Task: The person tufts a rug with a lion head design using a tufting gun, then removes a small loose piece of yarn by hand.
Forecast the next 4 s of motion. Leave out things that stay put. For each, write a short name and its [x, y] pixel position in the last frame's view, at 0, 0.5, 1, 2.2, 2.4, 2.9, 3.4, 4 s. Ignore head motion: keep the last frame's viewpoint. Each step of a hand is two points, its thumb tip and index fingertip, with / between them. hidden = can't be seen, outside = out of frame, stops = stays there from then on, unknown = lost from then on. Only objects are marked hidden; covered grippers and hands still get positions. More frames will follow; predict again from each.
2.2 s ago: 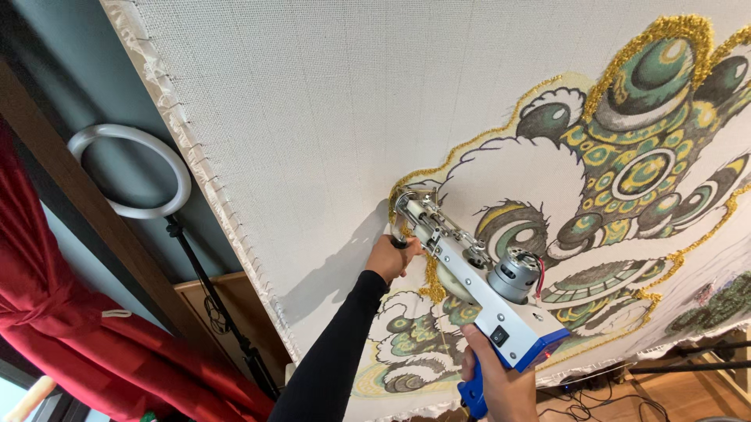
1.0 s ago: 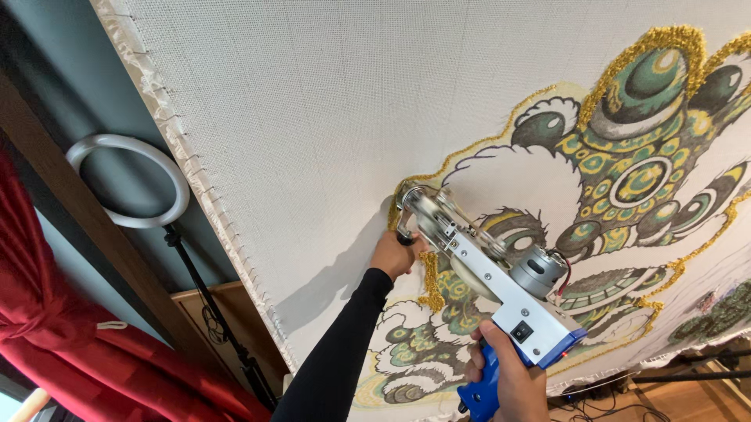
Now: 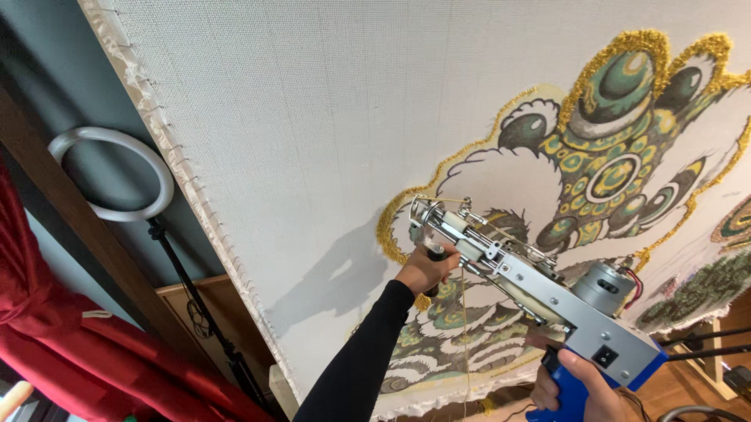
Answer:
blue and silver tufting gun: [554, 302] [538, 316] [516, 310] [470, 288] [473, 283] [478, 281] [479, 283] [507, 298]
long gold yarn strand: [466, 334] [449, 354] [434, 353] hidden hidden hidden hidden hidden
left hand: [460, 257]/[459, 258] [448, 277]/[450, 279] [434, 283]/[431, 288] [404, 255]/[400, 257] [403, 254]/[399, 258] [406, 250]/[398, 260] [406, 252]/[400, 259] [424, 265]/[421, 249]
right hand: [568, 356]/[530, 341] [551, 369]/[523, 355] [523, 356]/[503, 349] [462, 322]/[455, 330] [467, 317]/[450, 330] [471, 313]/[453, 328] [474, 314]/[455, 330] [507, 337]/[477, 341]

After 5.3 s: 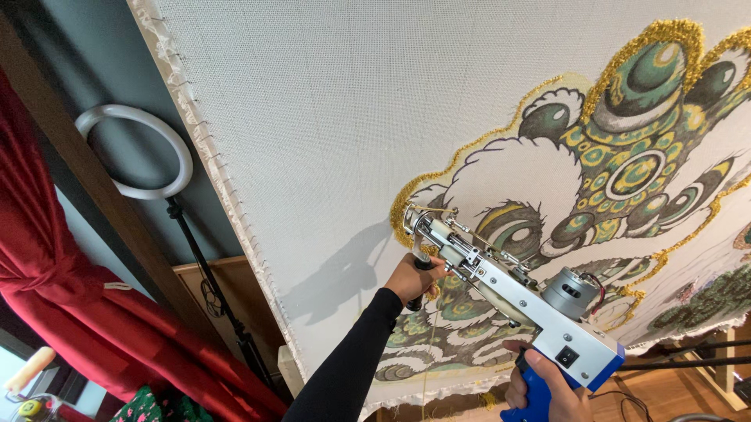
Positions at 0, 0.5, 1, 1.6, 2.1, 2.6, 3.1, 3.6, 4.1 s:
blue and silver tufting gun: [530, 307] [494, 290] [482, 280] [486, 277] [494, 271] [503, 277] [561, 305] [559, 315] [538, 303]
long gold yarn strand: [432, 340] [442, 338] [443, 332] [446, 326] [454, 329] [463, 333] [473, 336] [472, 354] [456, 336]
left hand: [444, 268]/[441, 267] [427, 247]/[420, 249] [421, 241]/[416, 241] [419, 239]/[415, 237] [419, 235]/[412, 245] [419, 242]/[424, 236] [466, 265]/[466, 263] [464, 276]/[463, 269] [456, 272]/[446, 255]
right hand: [529, 354]/[509, 346] [484, 329]/[481, 322] [472, 312]/[472, 311] [476, 311]/[468, 316] [489, 301]/[465, 314] [497, 308]/[467, 316] [573, 364]/[533, 357] [568, 371]/[529, 363] [546, 354]/[514, 350]

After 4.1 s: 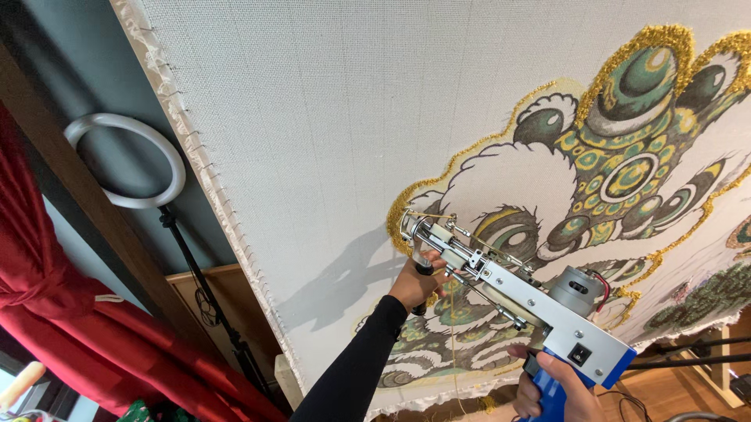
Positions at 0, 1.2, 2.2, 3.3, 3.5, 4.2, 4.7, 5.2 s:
blue and silver tufting gun: [535, 305] [483, 277] [506, 277] [461, 310] [412, 316] [408, 351] [409, 358] [414, 361]
left hand: [452, 275]/[442, 258] [414, 243]/[412, 240] [420, 246]/[421, 243] [377, 316]/[379, 318] [348, 331]/[350, 340] [341, 352]/[344, 332] [344, 351]/[341, 338] [346, 354]/[346, 341]
right hand: [544, 356]/[512, 353] [474, 313]/[463, 326] [503, 316]/[475, 324] [576, 270]/[512, 276] [445, 235]/[437, 236] [396, 221]/[405, 215] [412, 226]/[420, 224] [410, 210]/[412, 210]

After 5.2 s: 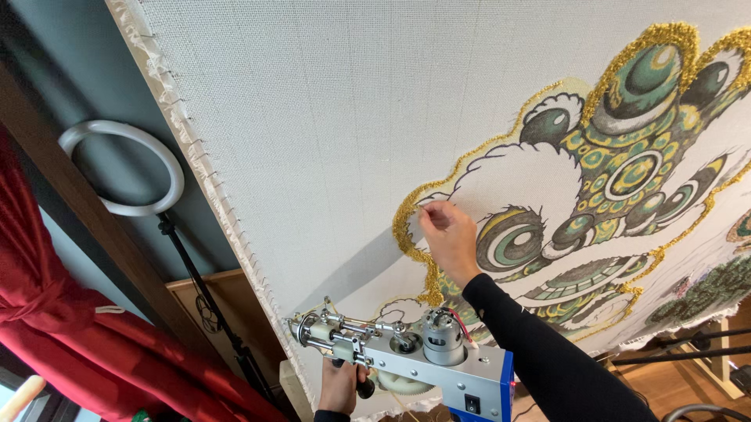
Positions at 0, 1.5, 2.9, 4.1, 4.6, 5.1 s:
blue and silver tufting gun: [425, 366] [430, 376] [435, 379] [470, 338] [581, 363] [575, 373]
left hand: [355, 361]/[354, 347] [358, 363]/[354, 346] [359, 364]/[359, 345] [384, 331]/[379, 325] [475, 351]/[461, 333] [477, 349]/[474, 365]
right hand: [422, 213]/[423, 213] [415, 217]/[419, 213] [412, 216]/[417, 212] [579, 346]/[519, 343] [617, 419]/[612, 411] [621, 416]/[584, 406]

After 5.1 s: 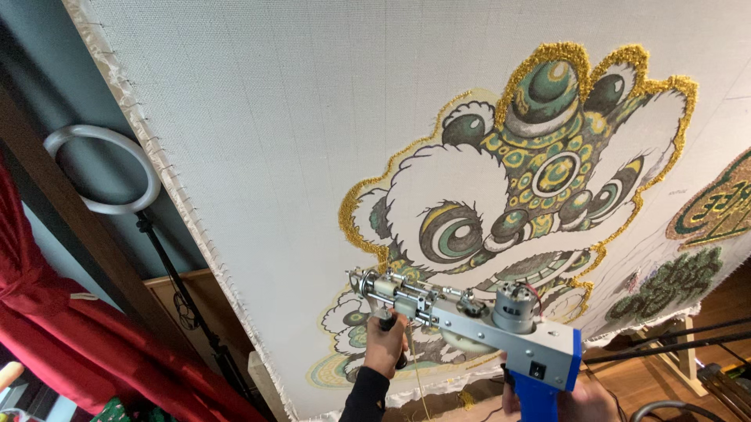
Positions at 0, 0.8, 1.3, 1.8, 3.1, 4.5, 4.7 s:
blue and silver tufting gun: [483, 331] [365, 270] [365, 326] [376, 366] [546, 355] [496, 300] [477, 282]
long gold yarn strand: [419, 381] [540, 401] [656, 234] [555, 255] [429, 399] [407, 354] [399, 341]
left hand: [404, 314]/[402, 328] [301, 270]/[294, 277] [307, 309]/[307, 313] [309, 342]/[308, 348] [445, 327]/[439, 321] [421, 276]/[411, 267] [407, 264]/[397, 255]
right hand: [516, 362]/[494, 361] [646, 394]/[667, 403] [716, 131]/[683, 143] [543, 149]/[536, 155] [568, 419]/[556, 408] [496, 349]/[489, 346] [476, 328]/[468, 327]

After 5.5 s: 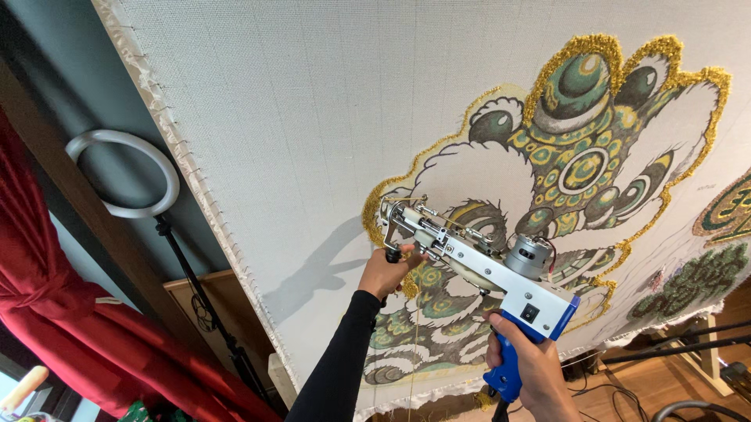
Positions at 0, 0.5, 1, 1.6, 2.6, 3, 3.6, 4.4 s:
blue and silver tufting gun: [495, 277] [470, 265] [445, 260] [449, 252] [457, 243] [462, 240] [475, 240] [533, 277]
long gold yarn strand: [415, 340] [411, 327] hidden hidden hidden hidden hidden [435, 341]
left hand: [427, 257]/[414, 250] [409, 242]/[403, 241] [382, 230]/[360, 242] [386, 223]/[364, 231] [385, 220]/[368, 226] [385, 217]/[367, 223] [403, 220]/[379, 231] [449, 255]/[445, 259]
right hand: [494, 318]/[487, 317] [465, 305]/[466, 304] [430, 297]/[434, 304] [435, 292]/[434, 298] [444, 284]/[437, 291] [449, 278]/[440, 288] [462, 285]/[446, 285] [532, 342]/[507, 321]

